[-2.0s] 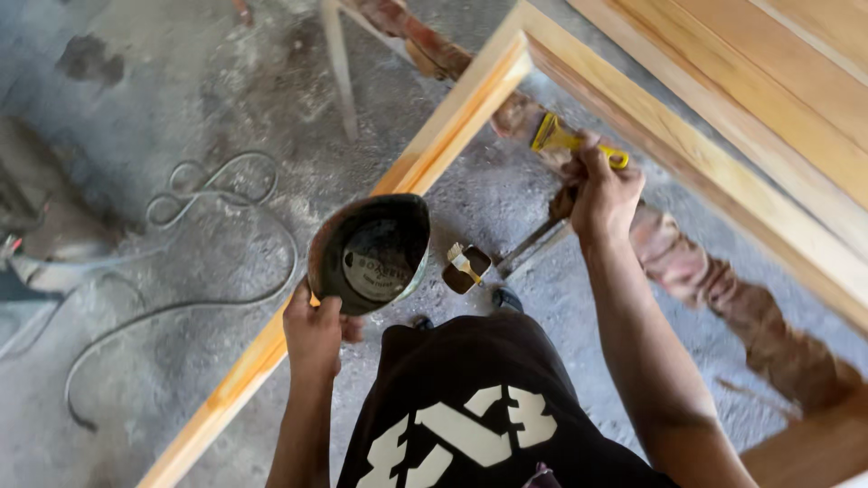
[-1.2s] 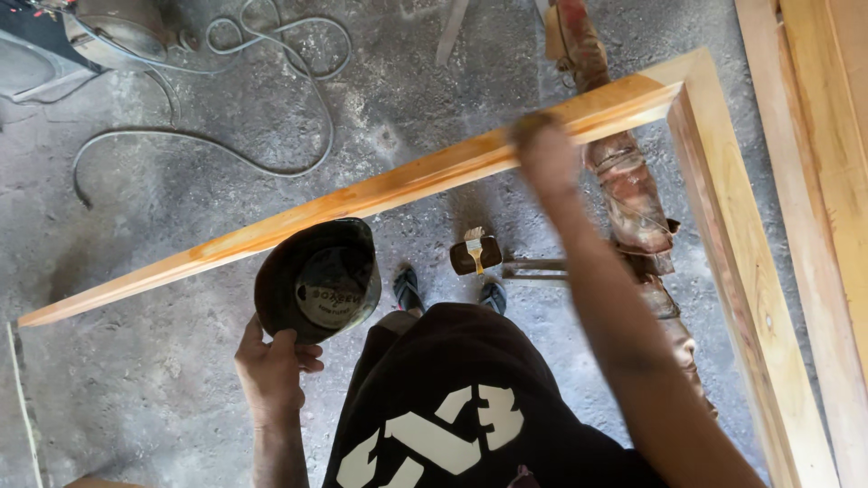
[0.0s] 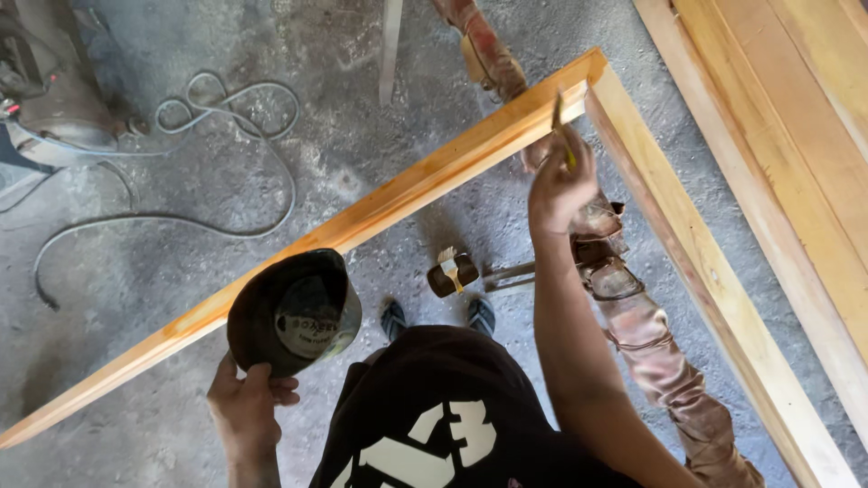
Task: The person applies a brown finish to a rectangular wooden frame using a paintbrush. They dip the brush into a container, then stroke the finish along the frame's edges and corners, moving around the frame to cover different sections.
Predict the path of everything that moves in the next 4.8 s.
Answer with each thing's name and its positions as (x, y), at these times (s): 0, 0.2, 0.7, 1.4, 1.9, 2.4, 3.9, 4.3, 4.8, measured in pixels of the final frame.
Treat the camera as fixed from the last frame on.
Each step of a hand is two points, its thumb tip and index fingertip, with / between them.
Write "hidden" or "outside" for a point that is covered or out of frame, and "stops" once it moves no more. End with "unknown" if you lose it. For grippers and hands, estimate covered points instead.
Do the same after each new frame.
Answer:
round open paint can: (293, 312) (299, 310) (309, 319) (322, 306) (375, 279) (410, 305) outside outside outside
small yellow paintbrush with white bristles: (562, 129) (584, 104) (557, 141) (570, 133) (659, 120) outside outside outside outside
left hand: (266, 355)/(262, 337) (268, 365)/(264, 343) (274, 364)/(273, 347) (290, 354)/(286, 333) (335, 316)/(334, 291) (367, 300)/(378, 288) outside outside outside
right hand: (573, 114)/(574, 106) (575, 139)/(580, 123) (570, 141)/(570, 133) (576, 131)/(581, 118) (678, 112)/(666, 124) outside outside outside outside

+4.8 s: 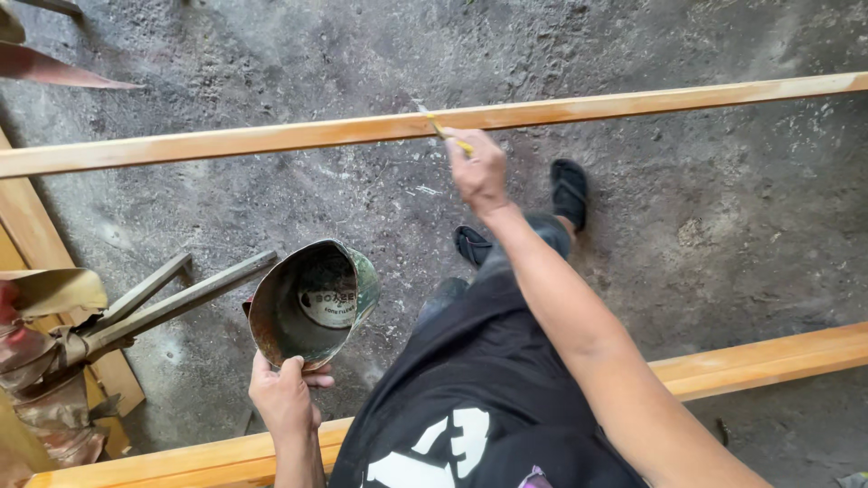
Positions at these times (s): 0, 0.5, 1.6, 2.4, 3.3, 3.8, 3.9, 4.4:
round open paint can: (312, 305) (417, 229) (705, 33) (849, 6) outside outside outside outside
small yellow paintbrush with white bristles: (443, 130) (619, 95) outside outside outside outside outside outside
left hand: (296, 356)/(289, 334) (408, 286)/(394, 263) (678, 72)/(668, 47) (810, 41)/(800, 20) outside outside outside outside
right hand: (459, 145)/(458, 136) (604, 124)/(602, 118) outside outside unknown

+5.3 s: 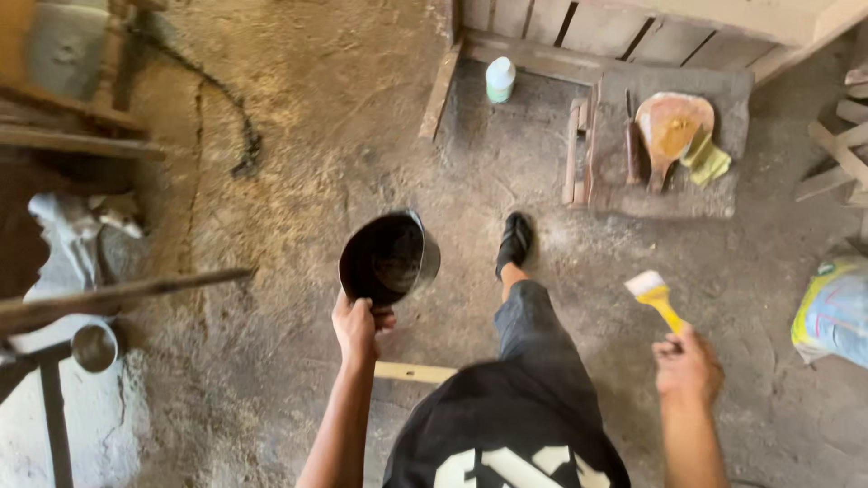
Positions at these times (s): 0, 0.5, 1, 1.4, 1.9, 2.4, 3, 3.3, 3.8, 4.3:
round open paint can: (389, 258) (516, 124) (527, 99) (549, 79) (549, 79) (549, 79) hidden hidden hidden hidden
small yellow paintbrush with white bristles: (660, 304) (580, 145) (556, 91) (564, 84) (567, 66) (567, 66) hidden hidden hidden hidden
left hand: (367, 295)/(366, 273) (491, 150)/(486, 134) (523, 101)/(522, 98) (519, 100)/(508, 98) (515, 123)/(507, 129) (589, 200)/(575, 196) (656, 463)/(655, 466) outside outside outside
right hand: (689, 322)/(685, 321) (599, 170)/(596, 173) (560, 113)/(558, 116) (567, 81)/(567, 87) (580, 162)/(580, 167) (454, 416)/(455, 414) outside outside outside outside

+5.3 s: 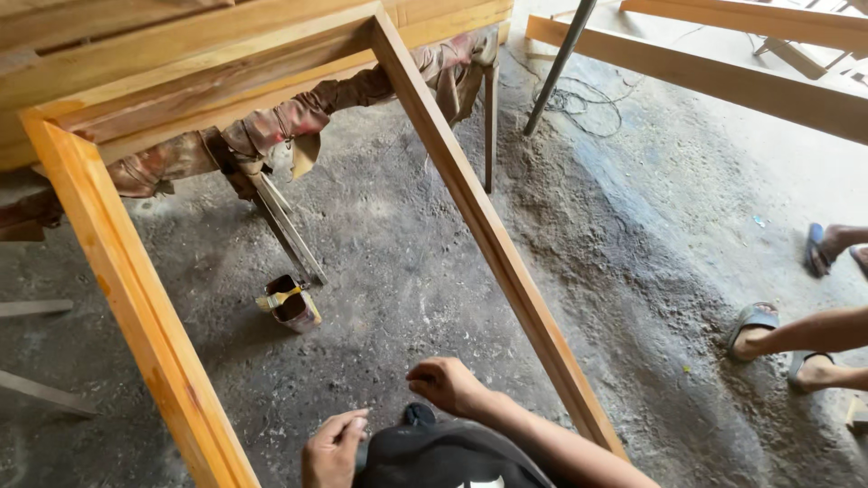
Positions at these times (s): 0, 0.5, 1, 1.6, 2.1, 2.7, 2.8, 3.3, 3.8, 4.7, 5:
rectangular tin of brown finish: (292, 306) (292, 306) (292, 306) (308, 309) (294, 322) (289, 360) (291, 368) (312, 424) (292, 407) (257, 375) (247, 357)
larger stained paintbrush with yellow and gray handle: (282, 297) (282, 297) (279, 287) (282, 278) (280, 173) (225, 270) (197, 258) (178, 362) (107, 208) (134, 267) (121, 134)
left hand: (356, 419)/(359, 412) (289, 335)/(293, 341) (304, 320)/(301, 334) (306, 319)/(307, 318) (287, 335)/(286, 329) (291, 394)/(288, 389) (296, 400)/(295, 396) (333, 412)/(332, 406) (318, 388)/(316, 380) (273, 365)/(277, 360) (258, 354)/(259, 350)
right hand: (412, 388)/(411, 381) (338, 272)/(337, 268) (300, 282)/(303, 269) (296, 272)/(296, 270) (285, 153)/(287, 157) (209, 261)/(207, 261) (184, 254)/(182, 253) (185, 362)/(179, 362) (91, 233)/(100, 231) (117, 252)/(120, 250) (111, 125)/(112, 123)

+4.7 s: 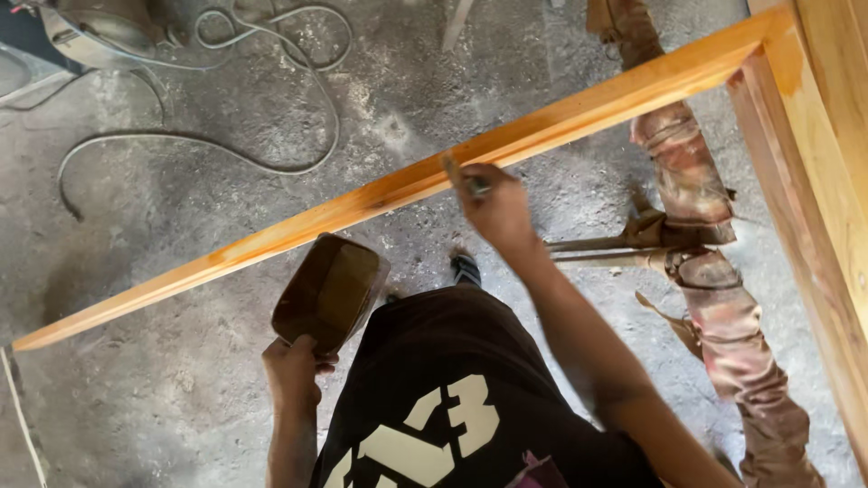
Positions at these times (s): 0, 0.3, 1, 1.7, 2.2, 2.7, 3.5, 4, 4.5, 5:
rectangular tin of brown finish: (330, 294) (353, 287) (413, 325) (602, 292) (608, 256) (601, 214) (586, 202) (572, 189) (555, 186) (538, 186)
larger stained paintbrush with yellow and gray handle: (462, 179) (628, 198) (727, 319) (836, 454) (828, 242) outside (802, 50) (753, 84) (723, 88) (765, 181)
left hand: (308, 337)/(318, 336) (326, 319)/(337, 314) (384, 311)/(386, 288) (525, 277)/(536, 274) (535, 240)/(548, 229) (534, 208)/(541, 204) (525, 209)/(528, 186) (517, 202)/(518, 181) (509, 200)/(510, 183) (492, 205)/(492, 189)
right hand: (464, 180)/(470, 179) (630, 202)/(636, 199) (437, 318)/(439, 315) (850, 475)/(845, 469) (819, 256)/(834, 251) outside (802, 50)/(806, 43) (726, 118)/(730, 101) (677, 124)/(696, 113) (713, 220)/(728, 204)

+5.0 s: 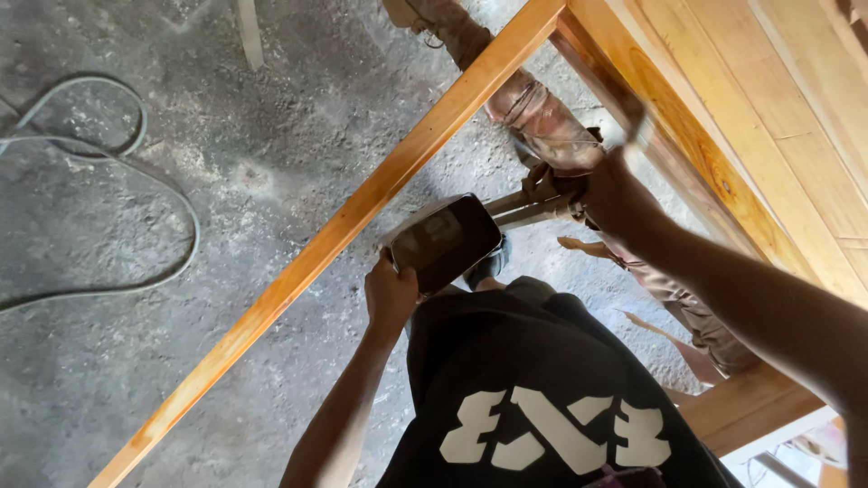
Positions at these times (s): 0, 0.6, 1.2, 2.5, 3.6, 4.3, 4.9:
rectangular tin of brown finish: (441, 243) (429, 257) (423, 258) (336, 323) (308, 343) (317, 331) (298, 353)
larger stained paintbrush with yellow and gray handle: (627, 140) (607, 169) (593, 111) (537, 108) (477, 157) (514, 134) (487, 170)
left hand: (405, 268)/(396, 248) (395, 280)/(382, 258) (388, 290)/(376, 269) (302, 381)/(310, 380) (265, 409)/(273, 404) (279, 391)/(289, 387) (256, 423)/(267, 417)
right hand: (601, 190)/(606, 170) (530, 167)/(529, 144) (540, 170)/(554, 158) (538, 121)/(525, 127) (478, 167)/(470, 166) (528, 115)/(524, 109) (498, 169)/(491, 161)

